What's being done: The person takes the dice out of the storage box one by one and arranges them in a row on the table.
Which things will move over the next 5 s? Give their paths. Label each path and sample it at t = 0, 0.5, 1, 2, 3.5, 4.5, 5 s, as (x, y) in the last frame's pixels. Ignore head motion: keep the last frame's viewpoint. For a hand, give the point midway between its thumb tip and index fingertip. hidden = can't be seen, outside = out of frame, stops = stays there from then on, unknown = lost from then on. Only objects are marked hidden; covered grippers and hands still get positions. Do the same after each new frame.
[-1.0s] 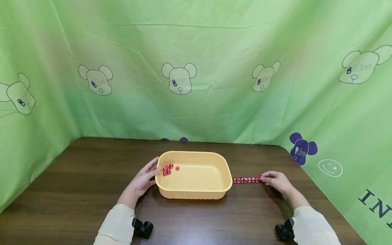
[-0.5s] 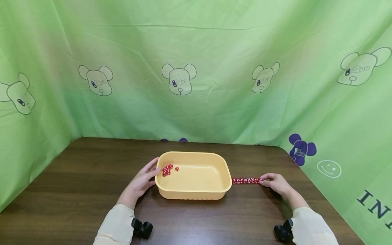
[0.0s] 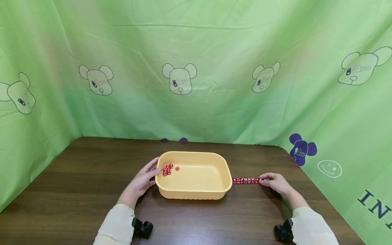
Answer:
right hand: (270, 181) (272, 176) (268, 161) (241, 147) (193, 154) (186, 165) (186, 168)

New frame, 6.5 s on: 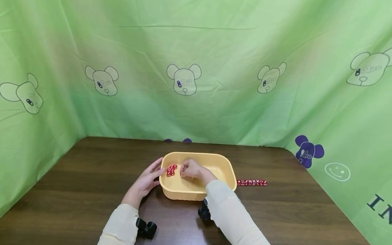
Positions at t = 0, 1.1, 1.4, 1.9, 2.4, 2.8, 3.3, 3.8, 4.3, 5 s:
red die with white pips: (183, 172) (188, 163) (194, 157) (211, 151) (231, 153) (249, 158) (267, 170) (272, 180) (270, 183) (269, 183)
right hand: (192, 175) (197, 164) (203, 159) (220, 153) (240, 154) (259, 159) (276, 171) (281, 181) (279, 184) (280, 184)

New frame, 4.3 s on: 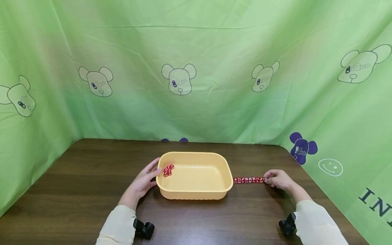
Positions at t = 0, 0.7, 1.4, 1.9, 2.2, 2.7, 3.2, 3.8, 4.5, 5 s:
right hand: (275, 181) (275, 180) (274, 164) (260, 154) (249, 151) (231, 149) (211, 149) (189, 159) (181, 170) (181, 173)

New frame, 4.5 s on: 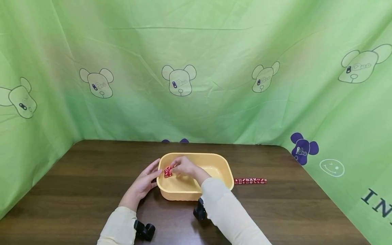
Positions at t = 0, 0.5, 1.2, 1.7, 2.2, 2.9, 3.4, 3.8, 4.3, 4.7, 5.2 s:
red die with white pips: (170, 174) (170, 174) (170, 174) (171, 172) (171, 168) (177, 161) (198, 153) (217, 149) (241, 153) (259, 161) (270, 173)
right hand: (182, 170) (181, 173) (181, 176) (181, 175) (180, 171) (187, 161) (208, 153) (227, 149) (252, 152) (268, 162) (280, 174)

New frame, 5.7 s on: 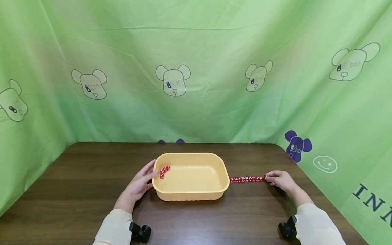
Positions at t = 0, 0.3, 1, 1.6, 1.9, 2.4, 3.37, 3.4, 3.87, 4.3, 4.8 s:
right hand: (276, 178) (275, 179) (274, 179) (277, 172) (274, 162) (260, 151) (222, 141) (221, 141) (202, 144) (185, 153) (178, 162)

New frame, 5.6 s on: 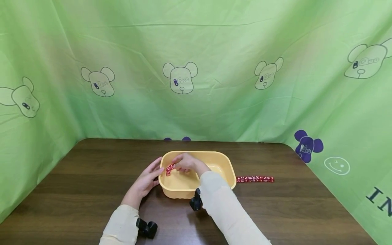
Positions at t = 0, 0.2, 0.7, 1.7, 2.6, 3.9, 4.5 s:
red die with white pips: (175, 166) (175, 167) (176, 168) (179, 166) (202, 151) (276, 172) (277, 179)
right hand: (183, 166) (184, 167) (187, 171) (189, 169) (212, 151) (285, 173) (287, 180)

